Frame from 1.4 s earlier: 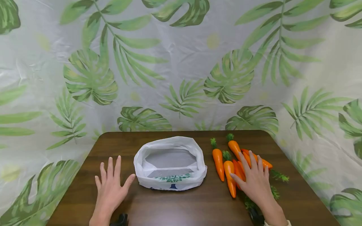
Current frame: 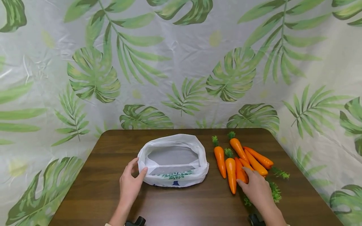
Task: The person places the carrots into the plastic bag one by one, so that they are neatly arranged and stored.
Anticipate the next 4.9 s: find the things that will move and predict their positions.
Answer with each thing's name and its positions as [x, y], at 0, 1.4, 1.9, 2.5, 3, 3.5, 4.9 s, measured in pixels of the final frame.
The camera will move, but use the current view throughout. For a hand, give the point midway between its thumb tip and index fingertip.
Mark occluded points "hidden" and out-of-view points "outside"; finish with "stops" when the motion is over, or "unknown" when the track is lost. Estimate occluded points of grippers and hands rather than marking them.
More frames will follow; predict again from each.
orange carrot: [240, 172] [244, 161] [233, 154] [216, 147] [199, 142] [187, 138] [173, 170]
right hand: [241, 174] [247, 161] [238, 157] [221, 152] [204, 149] [191, 145] [185, 170]

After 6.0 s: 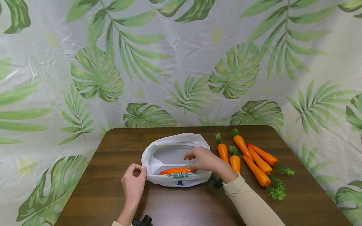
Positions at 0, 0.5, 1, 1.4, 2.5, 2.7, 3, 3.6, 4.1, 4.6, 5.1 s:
orange carrot: [257, 172] [257, 172] hidden hidden [253, 167] [252, 168] [251, 170] [251, 170] [252, 169] [250, 165] [246, 162]
right hand: [189, 164] [202, 156] [221, 154] [238, 157] [252, 167] [252, 168] [251, 171] [252, 171] [253, 170] [252, 166] [248, 162]

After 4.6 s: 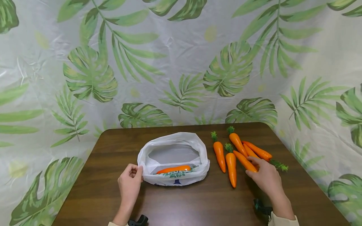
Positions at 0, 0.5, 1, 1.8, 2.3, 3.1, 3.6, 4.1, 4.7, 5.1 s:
orange carrot: [245, 162] [241, 159] [230, 153] [212, 148] [200, 147] [180, 150] [171, 155] [169, 162] [171, 166] [171, 166]
right hand: [248, 163] [244, 159] [234, 155] [215, 149] [204, 148] [185, 151] [177, 155] [175, 160] [178, 161] [179, 160]

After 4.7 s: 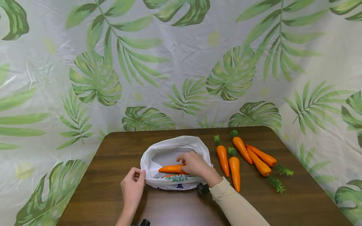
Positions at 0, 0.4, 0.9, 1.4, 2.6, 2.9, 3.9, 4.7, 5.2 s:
right hand: [181, 164] [182, 163] [183, 159] [188, 153] [216, 149] [226, 152] [256, 157] [259, 161] [259, 163]

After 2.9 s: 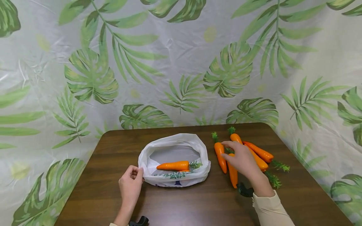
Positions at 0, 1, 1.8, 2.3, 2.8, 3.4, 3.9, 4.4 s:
orange carrot: [258, 160] [254, 155] [254, 156] [254, 156] [255, 157] [255, 156] [253, 153] [243, 151]
right hand: [223, 149] [253, 154] [256, 158] [256, 159] [257, 160] [258, 159] [256, 157] [247, 154]

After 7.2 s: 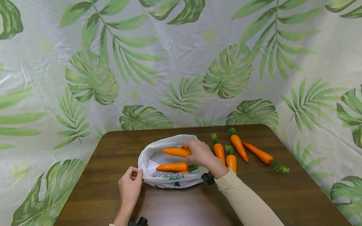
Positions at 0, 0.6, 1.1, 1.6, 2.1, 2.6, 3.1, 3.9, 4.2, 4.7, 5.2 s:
orange carrot: [178, 152] [170, 155] [172, 159] stops
right hand: [186, 153] [178, 155] [180, 157] [182, 157] [182, 155] [188, 150] [205, 145] [236, 145] [248, 148] [261, 151] [262, 155]

